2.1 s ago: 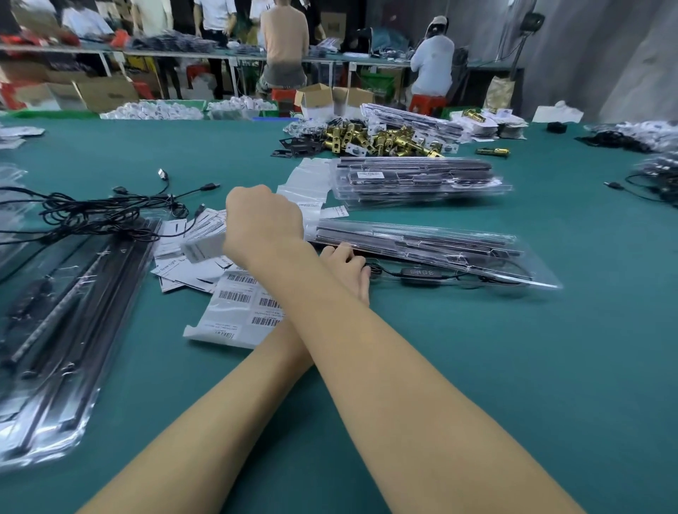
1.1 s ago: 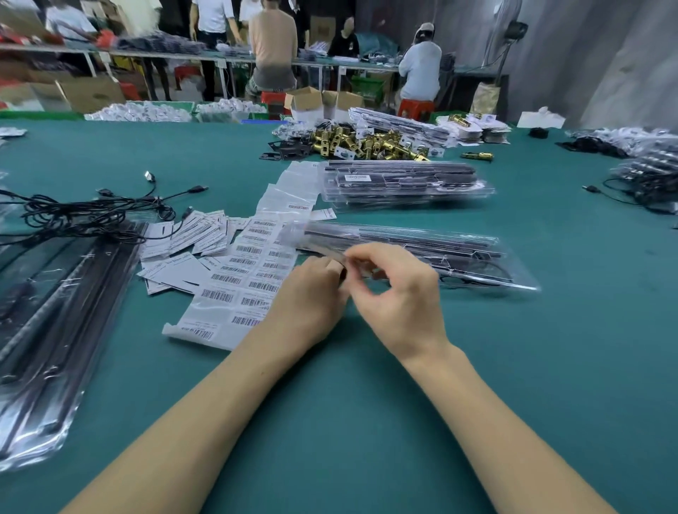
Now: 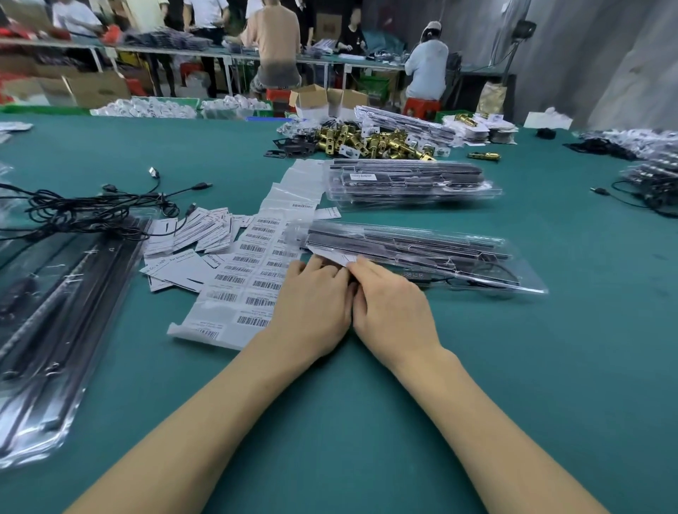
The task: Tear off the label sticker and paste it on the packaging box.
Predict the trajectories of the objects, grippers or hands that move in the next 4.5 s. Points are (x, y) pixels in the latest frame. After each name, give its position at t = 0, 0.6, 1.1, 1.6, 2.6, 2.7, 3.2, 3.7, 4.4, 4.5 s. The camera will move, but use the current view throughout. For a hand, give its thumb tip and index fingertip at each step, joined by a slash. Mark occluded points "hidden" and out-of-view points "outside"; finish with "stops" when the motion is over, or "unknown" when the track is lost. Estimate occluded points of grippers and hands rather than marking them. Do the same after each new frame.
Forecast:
left hand: (352, 277)/(346, 280) (342, 286)/(344, 261) (343, 284)/(348, 267) (313, 296)/(348, 265) (278, 281)/(321, 262) (264, 275)/(303, 257) (268, 284)/(307, 268) (275, 282)/(308, 269) (283, 276)/(295, 276) (281, 250)/(278, 249)
right hand: (359, 283)/(348, 273) (350, 291)/(352, 247) (349, 292)/(350, 251) (346, 294)/(343, 254) (337, 296)/(337, 251) (336, 296)/(336, 251) (329, 295)/(331, 254) (327, 295)/(329, 255) (318, 295)/(325, 260) (316, 295)/(325, 261)

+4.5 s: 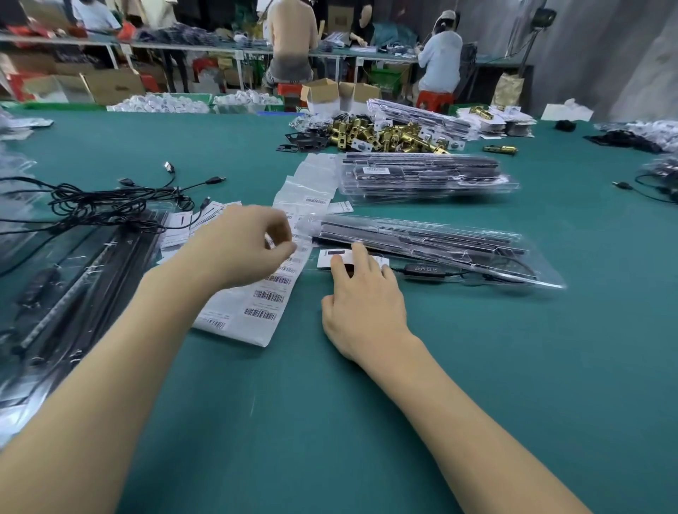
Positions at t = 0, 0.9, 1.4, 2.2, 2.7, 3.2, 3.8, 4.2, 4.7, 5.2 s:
clear plastic blister package with black rods and cable: (424, 249) (427, 252) (430, 250) (421, 248) (421, 246) (421, 245) (423, 245) (423, 242) (419, 241) (406, 236)
small white printed card: (353, 259) (353, 259) (355, 258) (355, 254) (351, 254) (351, 257) (352, 256) (359, 247) (354, 250) (341, 239)
left hand: (294, 243)/(292, 243) (315, 269)/(313, 252) (320, 269)/(314, 255) (320, 271)/(312, 254) (318, 273)/(312, 253) (323, 271)/(311, 254) (297, 247)/(289, 246) (306, 250)/(307, 246) (302, 260)/(302, 252) (290, 238)/(289, 234)
right hand: (330, 288)/(338, 255) (329, 297)/(342, 250) (341, 302)/(335, 260) (338, 298)/(349, 258) (353, 288)/(356, 263) (363, 276)/(363, 248) (368, 270)/(365, 251) (394, 270)/(385, 242) (394, 267)/(392, 250) (401, 266)/(402, 241)

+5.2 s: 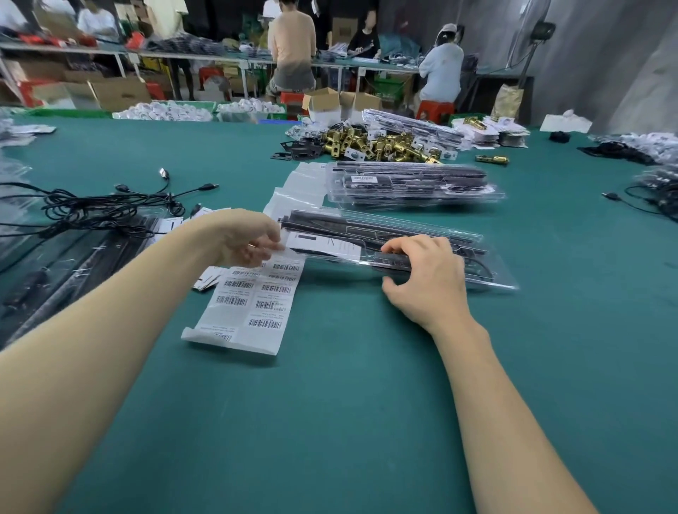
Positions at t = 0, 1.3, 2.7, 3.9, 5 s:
clear plastic blister package with black rods and cable: (388, 244) (360, 251) (282, 235) (269, 220) (351, 126)
small white printed card: (324, 246) (281, 246) (200, 243) (216, 216) (386, 25)
left hand: (275, 245)/(273, 241) (343, 253)/(335, 253) (287, 249)/(276, 248) (302, 239)/(297, 239) (293, 192)/(298, 213)
right hand: (382, 273)/(383, 249) (361, 269)/(365, 257) (396, 265)/(402, 269) (337, 256)/(342, 231) (351, 121)/(360, 132)

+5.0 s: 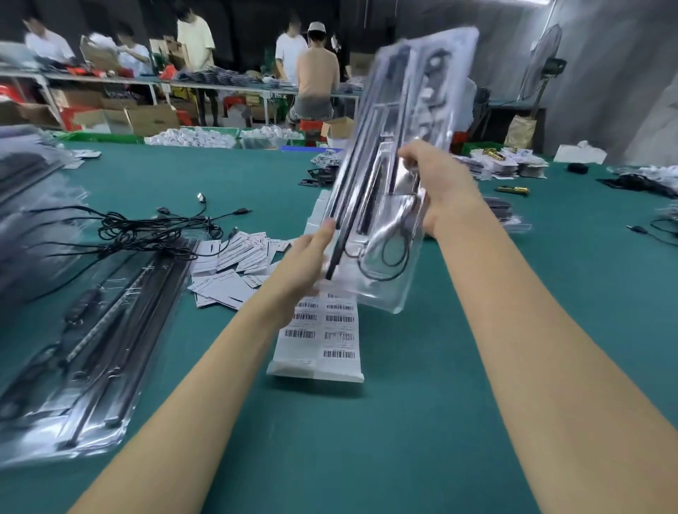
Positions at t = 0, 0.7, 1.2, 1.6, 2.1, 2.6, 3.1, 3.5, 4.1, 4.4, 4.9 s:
clear plastic blister package with black rods and cable: (397, 164) (401, 265) (400, 273) (397, 275) (395, 277) (398, 284) (419, 292) (425, 293) stops
small white printed card: (436, 79) (476, 240) hidden hidden hidden hidden (517, 313) (494, 314) stops
long white sheet of barcode labels: (323, 302) (323, 302) (323, 302) (323, 302) (323, 302) (323, 302) (323, 302) (323, 302) (344, 294) (344, 293) (342, 299)
left hand: (335, 222)/(335, 240) (334, 255)/(328, 270) (314, 259)/(314, 259) (317, 278)/(315, 280) (310, 274)/(298, 275) (287, 278)/(291, 275) (300, 285)/(304, 282) (297, 273)/(295, 279) (334, 327)/(300, 329) (333, 333)/(312, 318) (300, 316)/(306, 324)
right hand: (394, 159)/(401, 169) (409, 259)/(416, 269) (424, 290)/(405, 309) (439, 286)/(437, 292) (395, 289)/(400, 272) (403, 280)/(399, 286) (423, 283)/(433, 296) (374, 288)/(379, 293) (368, 371)/(376, 345) (343, 374)/(341, 351) (329, 403)/(329, 365)

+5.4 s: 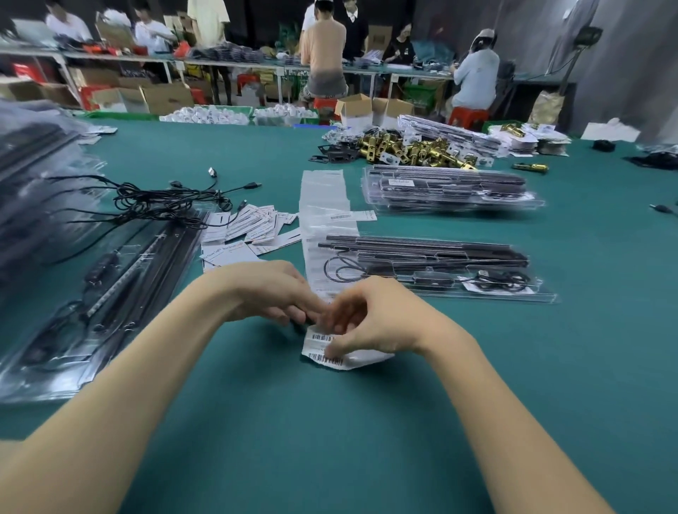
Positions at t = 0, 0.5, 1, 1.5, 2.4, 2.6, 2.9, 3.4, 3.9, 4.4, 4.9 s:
long white sheet of barcode labels: (333, 265) (326, 248) (322, 247) (319, 249) (320, 249) (319, 250) (320, 252) (325, 251) (324, 249) (314, 268) (315, 270)
small barcode sticker: hidden hidden hidden hidden (330, 279) (330, 280) (330, 280) (328, 278) (330, 279) (404, 238) (388, 220)
left hand: (330, 311)/(314, 313) (318, 285)/(318, 274) (320, 279)/(326, 269) (322, 274)/(326, 269) (328, 269)/(327, 270) (325, 270)/(324, 269) (322, 271)/(320, 267) (315, 273)/(313, 269) (316, 272)/(313, 270) (266, 318)/(259, 304) (359, 286)/(353, 256)
right hand: (325, 355)/(324, 332) (322, 293)/(329, 277) (328, 281)/(330, 274) (329, 285)/(332, 280) (328, 289)/(326, 282) (327, 287)/(325, 276) (327, 286)/(326, 279) (325, 282)/(325, 271) (329, 289)/(326, 288) (404, 240)/(410, 230) (395, 221)/(395, 221)

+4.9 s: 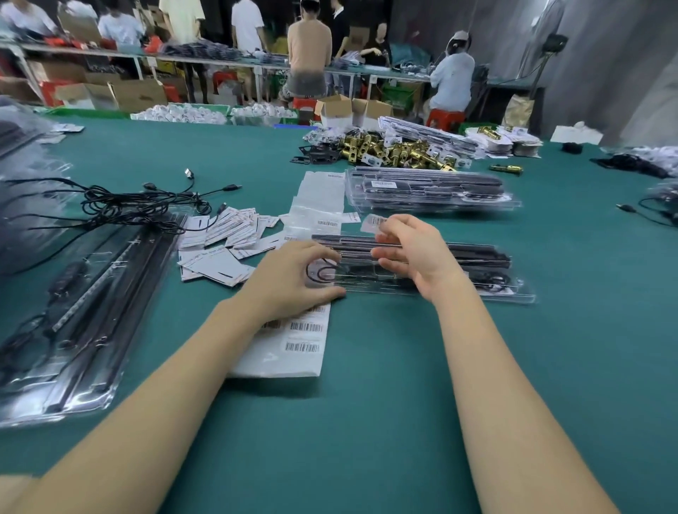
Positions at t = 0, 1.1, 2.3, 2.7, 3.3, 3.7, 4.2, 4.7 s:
clear plastic blister package with black rods and cable: (413, 269) (414, 268) (414, 268) (413, 268) (415, 265) (415, 261) (413, 257) (407, 216)
small white printed card: (492, 287) (492, 287) (492, 287) (492, 287) (494, 281) (500, 281) (506, 274) (502, 230)
small barcode sticker: (374, 224) (338, 269) (349, 275) (345, 273) (344, 269) (348, 259) (350, 250) (342, 219)
left hand: (346, 291)/(340, 261) (332, 287)/(323, 259) (328, 289)/(337, 283) (328, 291)/(336, 281) (317, 243)/(301, 242) (299, 230)/(293, 256) (322, 250)/(322, 249) (313, 217)/(318, 222)
right hand: (381, 225)/(381, 225) (346, 259)/(348, 263) (357, 247)/(363, 257) (347, 268)/(331, 277) (406, 239)/(392, 271) (406, 240)/(391, 265) (359, 261)/(376, 303) (380, 235)/(363, 260)

